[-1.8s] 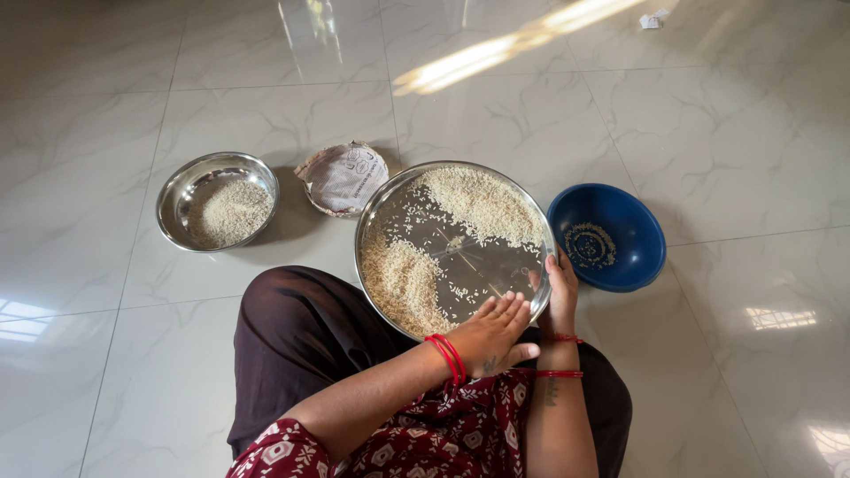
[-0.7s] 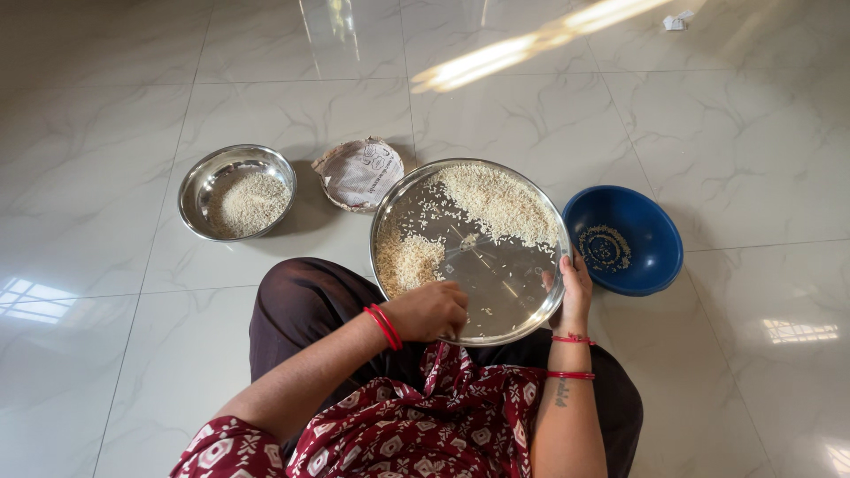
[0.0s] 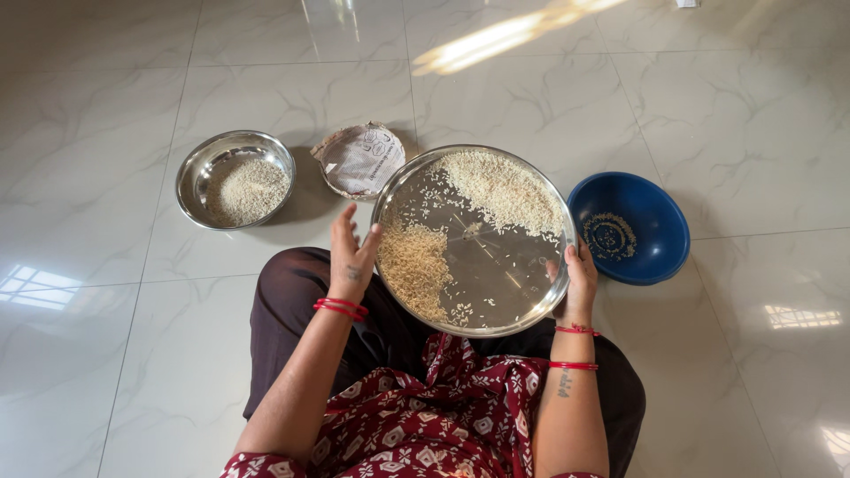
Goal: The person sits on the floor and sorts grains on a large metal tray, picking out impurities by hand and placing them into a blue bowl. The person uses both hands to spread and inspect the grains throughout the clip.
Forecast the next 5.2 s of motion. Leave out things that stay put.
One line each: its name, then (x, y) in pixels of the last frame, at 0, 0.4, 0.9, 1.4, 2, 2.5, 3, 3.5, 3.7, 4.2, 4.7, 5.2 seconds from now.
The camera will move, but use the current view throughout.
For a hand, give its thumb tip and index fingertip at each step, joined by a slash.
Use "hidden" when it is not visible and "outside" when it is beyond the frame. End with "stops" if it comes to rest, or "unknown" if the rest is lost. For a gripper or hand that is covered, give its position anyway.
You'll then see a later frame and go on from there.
left hand: (380, 224)/(354, 202) (394, 230)/(388, 208) (400, 202)/(399, 181) (418, 264)/(418, 260) (402, 275)/(405, 277) (406, 267)/(405, 270) (452, 257)/(453, 252) (463, 251)/(477, 245) (470, 259)/(488, 245) (404, 248)/(411, 242) (398, 271)/(401, 273) (403, 274)/(403, 275)
right hand: (571, 246)/(572, 230) (568, 249)/(573, 230) (564, 253)/(571, 231) (562, 253)/(571, 231) (561, 253)/(569, 232) (560, 253)/(568, 233) stops

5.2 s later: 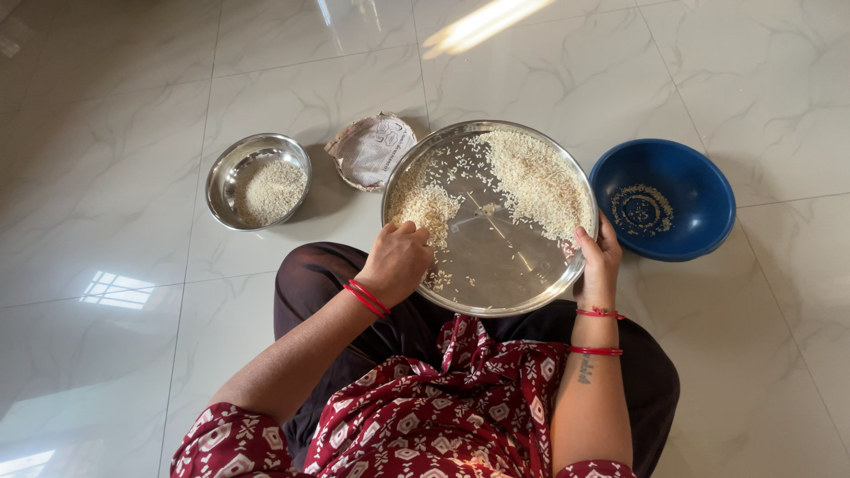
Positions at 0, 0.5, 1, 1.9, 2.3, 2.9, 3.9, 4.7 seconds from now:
left hand: (417, 263)/(417, 264) (427, 259)/(430, 258) (460, 247)/(460, 244) (464, 259)/(462, 259) (474, 235)/(467, 230) (671, 169)/(685, 156) (429, 250)/(439, 252) (437, 293)/(438, 290)

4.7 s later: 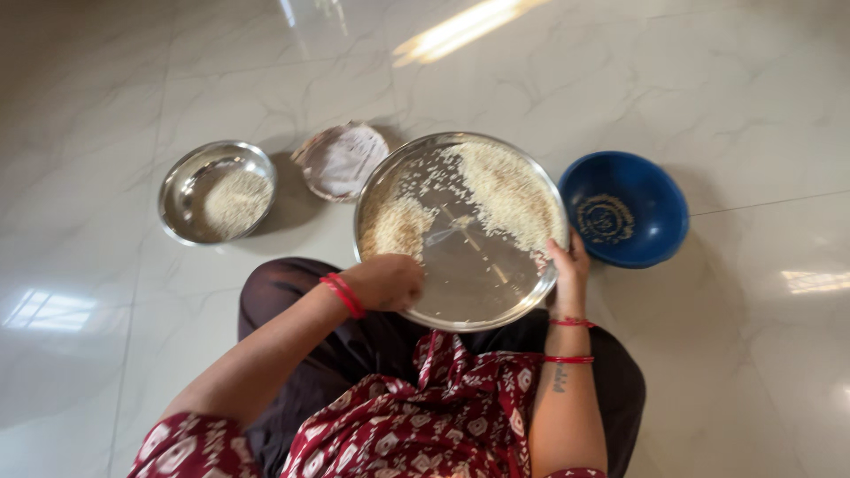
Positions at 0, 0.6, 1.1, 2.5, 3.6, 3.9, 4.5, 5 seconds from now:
left hand: (411, 301)/(411, 297) (489, 226)/(501, 227) (446, 231)/(461, 227) (436, 246)/(464, 228) (485, 276)/(498, 232) (490, 313)/(506, 305) (511, 241)/(525, 233) (463, 223)/(472, 225)

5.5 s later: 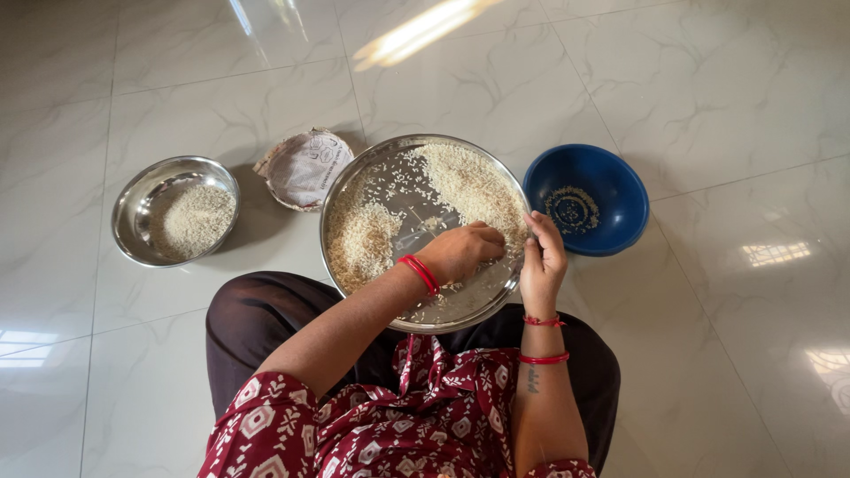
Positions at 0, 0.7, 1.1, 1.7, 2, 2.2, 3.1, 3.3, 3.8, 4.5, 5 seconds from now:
left hand: (481, 260)/(505, 251) (433, 260)/(433, 267) (435, 257)/(444, 239) (478, 299)/(495, 257) (498, 303)/(521, 264) (479, 313)/(509, 291) (468, 240)/(469, 240) (445, 233)/(446, 238) (430, 236)/(438, 235) (420, 258)/(426, 256) (422, 252)/(420, 247)

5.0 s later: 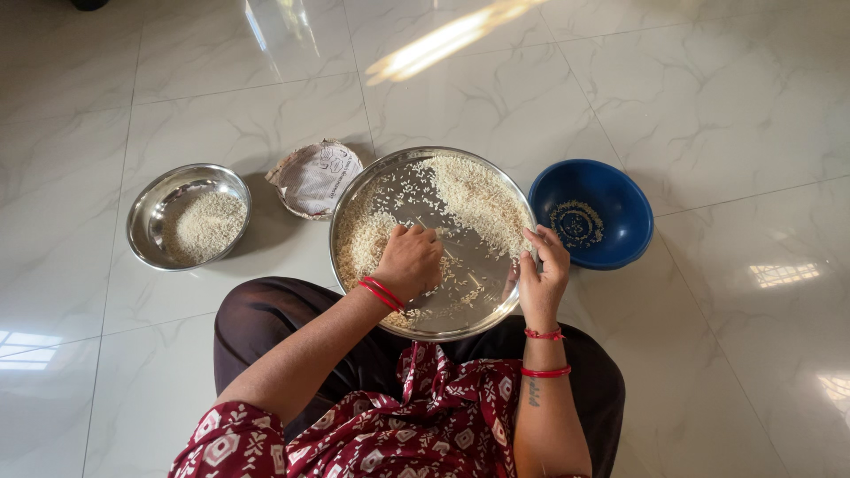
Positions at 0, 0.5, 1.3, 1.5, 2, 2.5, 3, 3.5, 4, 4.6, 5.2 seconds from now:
left hand: (428, 264)/(425, 259) (510, 238)/(510, 241) (413, 266)/(423, 264) (415, 257)/(417, 257) (408, 274)/(414, 272) (419, 278)/(416, 268) (423, 252)/(420, 255) (421, 260)/(420, 255) (435, 258)/(436, 255) (425, 256)/(425, 255) (436, 268)/(437, 259)

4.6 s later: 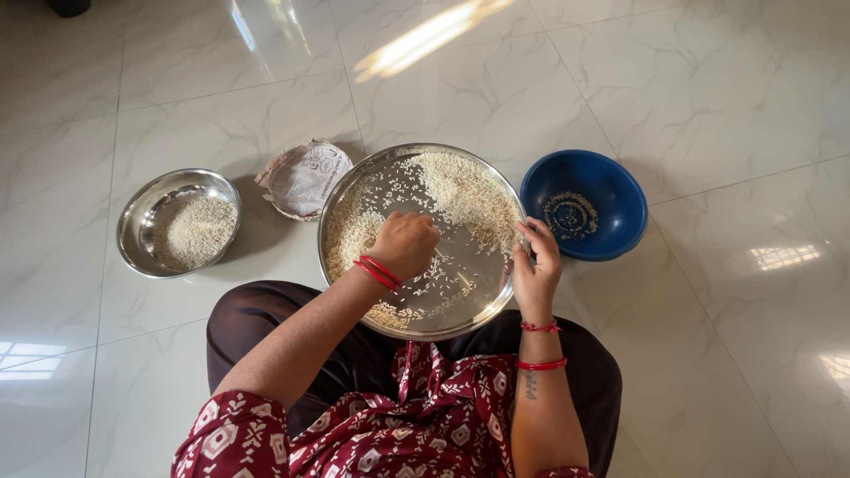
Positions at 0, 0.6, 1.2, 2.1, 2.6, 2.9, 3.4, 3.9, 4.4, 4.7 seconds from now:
left hand: (420, 251)/(420, 250) (430, 263)/(432, 253) (448, 253)/(444, 247) (442, 245)/(440, 245) (467, 237)/(466, 238) (505, 214)/(512, 203) (416, 256)/(435, 259) (454, 277)/(467, 270) (502, 305)/(520, 274) (437, 329)/(434, 332)

